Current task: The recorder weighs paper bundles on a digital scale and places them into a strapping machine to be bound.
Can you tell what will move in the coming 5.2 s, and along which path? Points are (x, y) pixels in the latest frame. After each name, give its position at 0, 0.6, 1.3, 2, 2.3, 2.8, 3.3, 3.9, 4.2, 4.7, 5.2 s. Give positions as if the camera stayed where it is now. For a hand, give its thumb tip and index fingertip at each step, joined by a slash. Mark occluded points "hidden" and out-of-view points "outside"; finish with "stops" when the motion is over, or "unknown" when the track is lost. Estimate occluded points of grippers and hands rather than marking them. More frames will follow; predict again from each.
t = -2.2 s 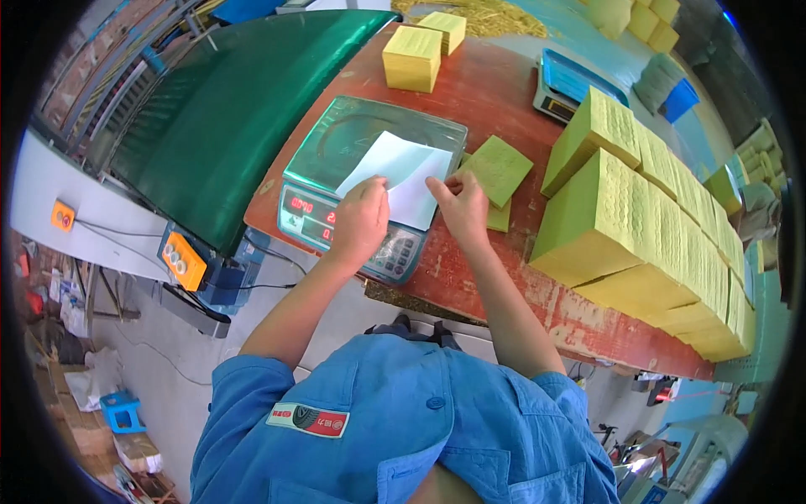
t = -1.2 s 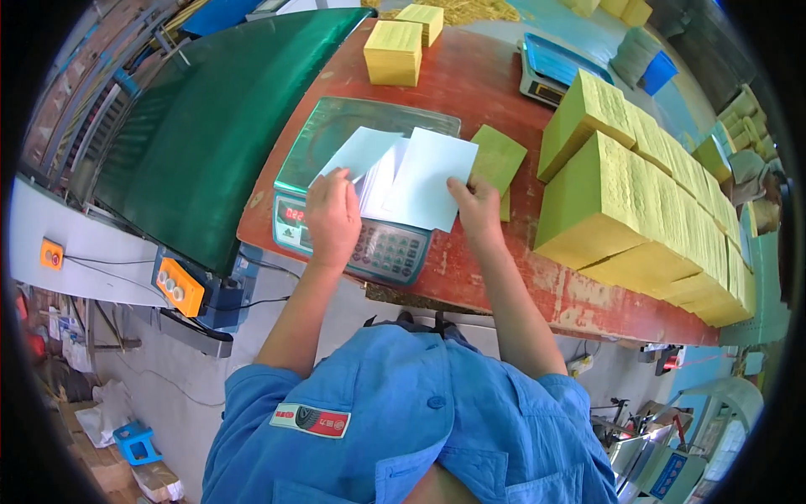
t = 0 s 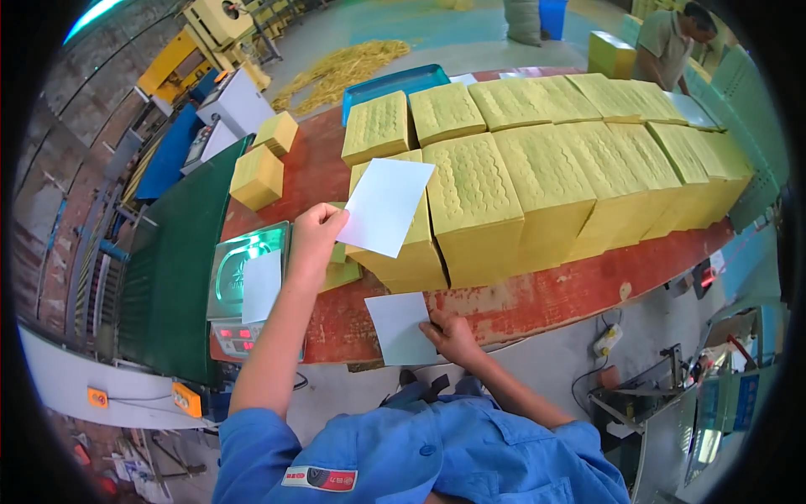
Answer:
white paper sheet: (384, 205) (374, 193) (378, 201) (378, 240) (392, 204) (390, 190) (391, 200) (394, 217) (371, 292) (371, 304) (358, 373)
white paper sheet: (402, 328) (397, 340) (397, 345) (434, 352) (439, 358) (435, 346) (436, 324) (425, 323) (417, 382) (439, 358) (464, 432)
tall yellow paper stack: (401, 246) (401, 246) (401, 246) (392, 258) (394, 236) (398, 229) (398, 233) (400, 248) (386, 303) (397, 319) (435, 376)
left hand: (342, 210)/(340, 222) (343, 214)/(336, 216) (335, 201)/(327, 191) (390, 198)/(391, 182) (398, 178)/(398, 171) (337, 168)/(352, 169) (372, 201)/(379, 201) (363, 215)/(375, 218) (358, 261)/(372, 266) (346, 261)/(364, 266) (378, 334)/(398, 333)
right hand: (423, 326)/(435, 329) (420, 338)/(429, 336) (421, 341)/(428, 339) (463, 345)/(456, 341) (459, 363)/(449, 350) (463, 352)/(459, 340) (462, 327)/(461, 319) (452, 328)/(459, 328) (439, 385)/(447, 386) (448, 365)/(440, 353) (485, 441)/(480, 422)

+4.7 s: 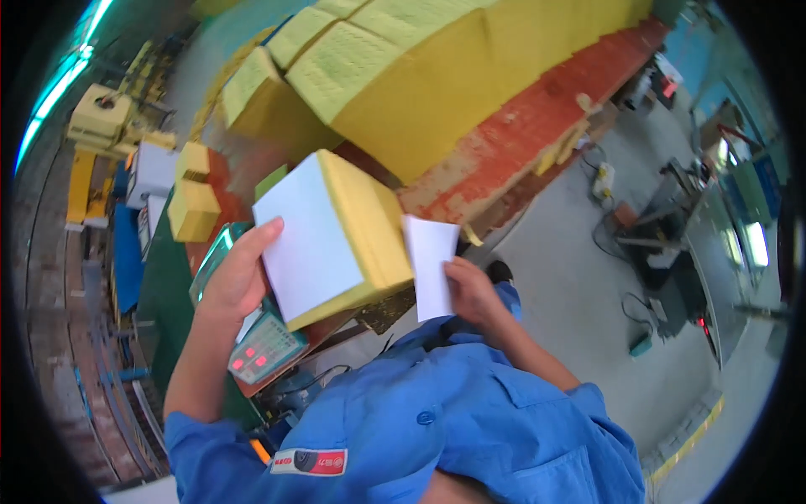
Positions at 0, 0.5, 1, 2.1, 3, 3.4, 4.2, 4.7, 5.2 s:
white paper sheet: (306, 239) (338, 320) (680, 344) hidden hidden hidden hidden hidden hidden
white paper sheet: (431, 265) (500, 326) (701, 393) (726, 321) (737, 315) hidden hidden hidden hidden
tall yellow paper stack: (343, 239) (426, 279) (701, 338) (719, 286) (727, 289) (726, 288) (739, 273) (742, 256) (745, 255)
left hand: (262, 214)/(291, 213) (337, 268)/(363, 258) (698, 315)/(693, 308) (719, 249)/(715, 241) (721, 244)/(716, 252) (721, 246)/(716, 254) (739, 231)/(738, 242) (746, 221)/(741, 224) (745, 227)/(740, 226)
right hand: (444, 266)/(430, 260) (529, 324)/(512, 306) (710, 397)/(711, 380) (730, 325)/(727, 313) (742, 317)/(736, 306) (743, 312)/(738, 302) (756, 300)/(753, 289) (761, 288)/(755, 276) (763, 286)/(757, 271)

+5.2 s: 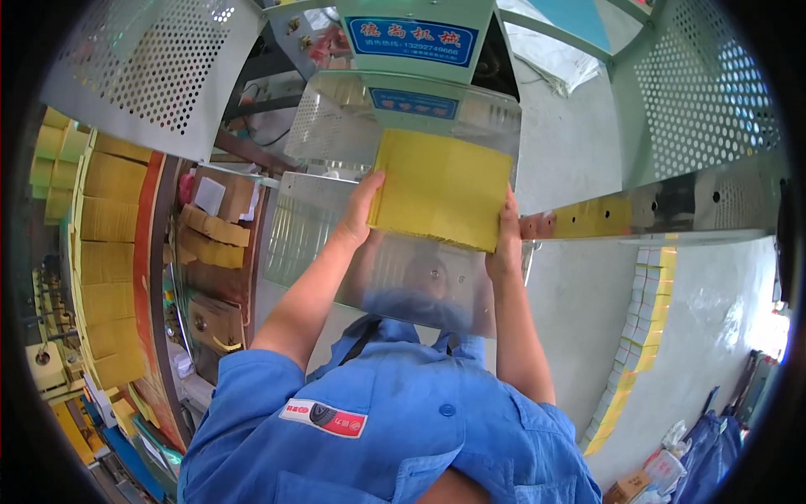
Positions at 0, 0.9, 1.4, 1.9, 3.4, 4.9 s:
tall yellow paper stack: (441, 189) (448, 188) (429, 203) (412, 242) (596, 452) (645, 381)
left hand: (381, 175)/(395, 167) (397, 173)/(413, 169) (372, 189)/(388, 186) (347, 227)/(346, 220) (613, 425)/(612, 418) (623, 373)/(618, 377)
right hand: (510, 202)/(499, 180) (504, 197)/(493, 181) (498, 215)/(485, 195) (478, 250)/(477, 244) (590, 455)/(591, 448) (641, 374)/(636, 372)

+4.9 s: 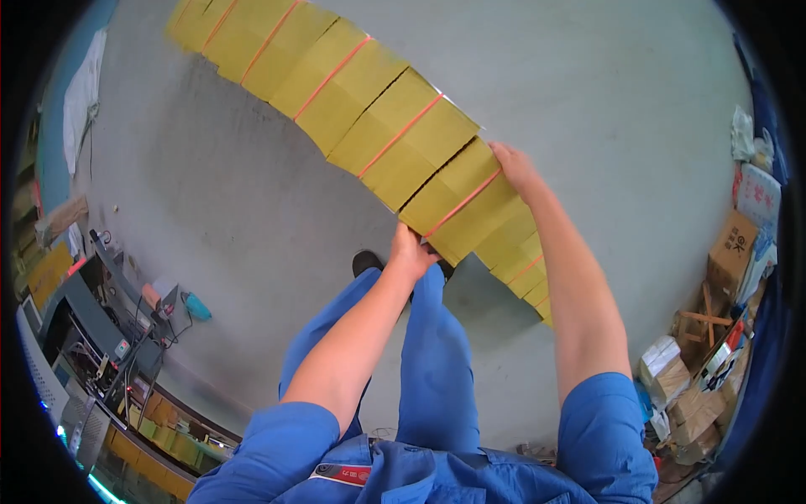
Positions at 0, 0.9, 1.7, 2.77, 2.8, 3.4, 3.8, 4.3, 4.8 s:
tall yellow paper stack: (461, 202) (330, 115) hidden hidden hidden hidden hidden hidden hidden
left hand: (411, 210)/(430, 212) (296, 397)/(308, 397) outside outside outside outside outside stops
right hand: (492, 148)/(484, 150) (410, 404)/(408, 392) (257, 389)/(259, 380) (219, 455)/(222, 453) (220, 456)/(223, 454) (214, 478)/(217, 477) (222, 499)/(225, 499) outside outside

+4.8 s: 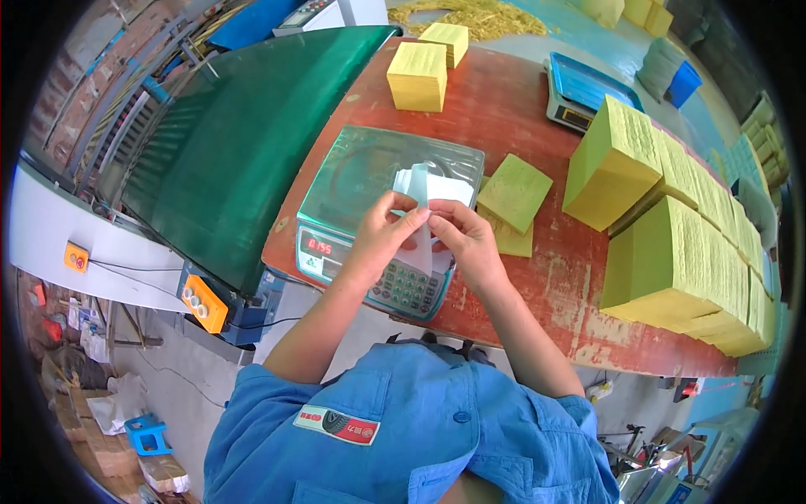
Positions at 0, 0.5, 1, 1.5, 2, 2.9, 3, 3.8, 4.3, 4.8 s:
white paper sheet: (413, 202) (402, 204) (412, 200) (412, 202) (402, 211) (428, 239) (427, 237) (671, 228) stops
white paper sheet: (423, 220) (429, 210) (433, 210) (431, 203) (431, 202) (480, 205) (523, 203) (569, 324) (566, 331) (566, 331)
left hand: (424, 211)/(418, 209) (403, 204)/(403, 209) (420, 203)/(414, 188) (434, 221)/(421, 197) (408, 216)/(406, 200) (394, 223)/(409, 213) (385, 222)/(401, 211) (668, 204)/(661, 161) (657, 206)/(664, 161) (659, 205)/(667, 169)
right hand: (432, 219)/(428, 208) (433, 225)/(431, 211) (439, 225)/(435, 214) (440, 228)/(432, 213) (436, 223)/(437, 222) (499, 197)/(503, 216) (542, 216)/(545, 232) (587, 327)/(591, 321) (581, 332)/(585, 334) (582, 334)/(586, 334)

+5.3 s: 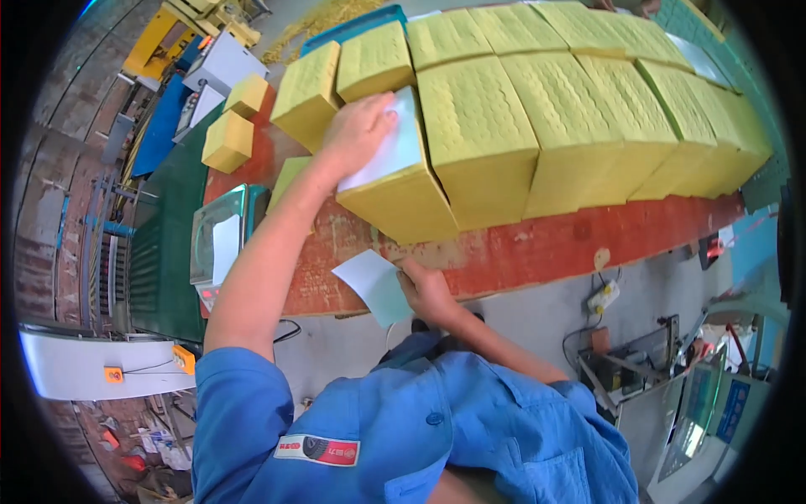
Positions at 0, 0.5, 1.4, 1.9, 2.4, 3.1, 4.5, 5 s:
tall yellow paper stack: (395, 176) (399, 185) (415, 158) (421, 189) (381, 249) (413, 330) (623, 469) (620, 467)
white paper sheet: (388, 145) (385, 142) (415, 116) (424, 156) (363, 222) (343, 272) (641, 430) hidden
white paper sheet: (375, 286) (459, 328) (427, 257) (422, 290) (439, 317) (446, 396) outside (612, 493)
left hand: (396, 117)/(392, 98) (393, 113)/(390, 99) (367, 150)/(387, 153) (382, 192)/(395, 180) (313, 188)/(346, 196) (358, 270)/(385, 266) (637, 443)/(642, 422) (643, 432)/(638, 433)
right hand: (403, 278)/(406, 273) (477, 318)/(471, 313) (461, 248)/(463, 241) (456, 286)/(458, 277) (457, 320)/(453, 304) (462, 401)/(460, 380) outside (612, 496)/(616, 488)

